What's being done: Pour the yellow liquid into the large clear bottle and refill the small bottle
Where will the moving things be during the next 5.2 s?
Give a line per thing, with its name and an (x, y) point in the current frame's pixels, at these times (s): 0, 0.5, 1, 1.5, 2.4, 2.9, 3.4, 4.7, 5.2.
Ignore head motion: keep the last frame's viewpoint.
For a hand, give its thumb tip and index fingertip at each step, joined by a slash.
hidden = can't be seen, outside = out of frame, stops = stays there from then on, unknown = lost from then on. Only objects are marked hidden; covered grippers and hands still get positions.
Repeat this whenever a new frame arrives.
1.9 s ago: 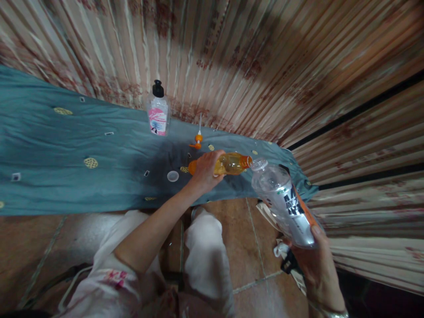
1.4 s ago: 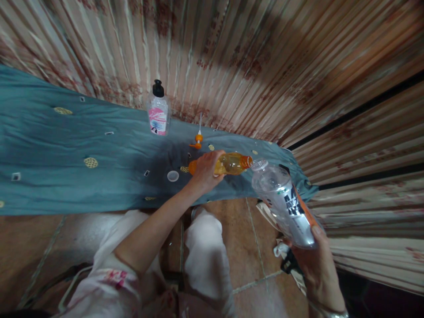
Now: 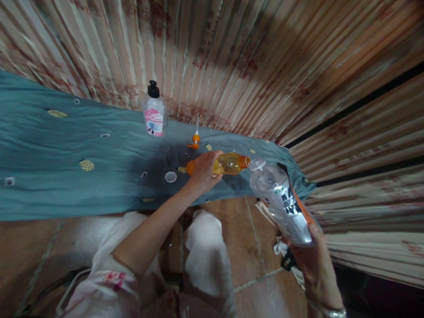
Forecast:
large clear bottle with silver label: (281, 203) (281, 204) (280, 205) (280, 205) (279, 207) (278, 210) (278, 212) (280, 215) (282, 215)
right hand: (308, 221)/(293, 208) (308, 222)/(293, 209) (306, 222)/(291, 210) (304, 221)/(290, 208) (304, 223)/(290, 208) (304, 227)/(289, 211) (304, 232)/(290, 217) (301, 244)/(295, 227) (302, 245)/(293, 227)

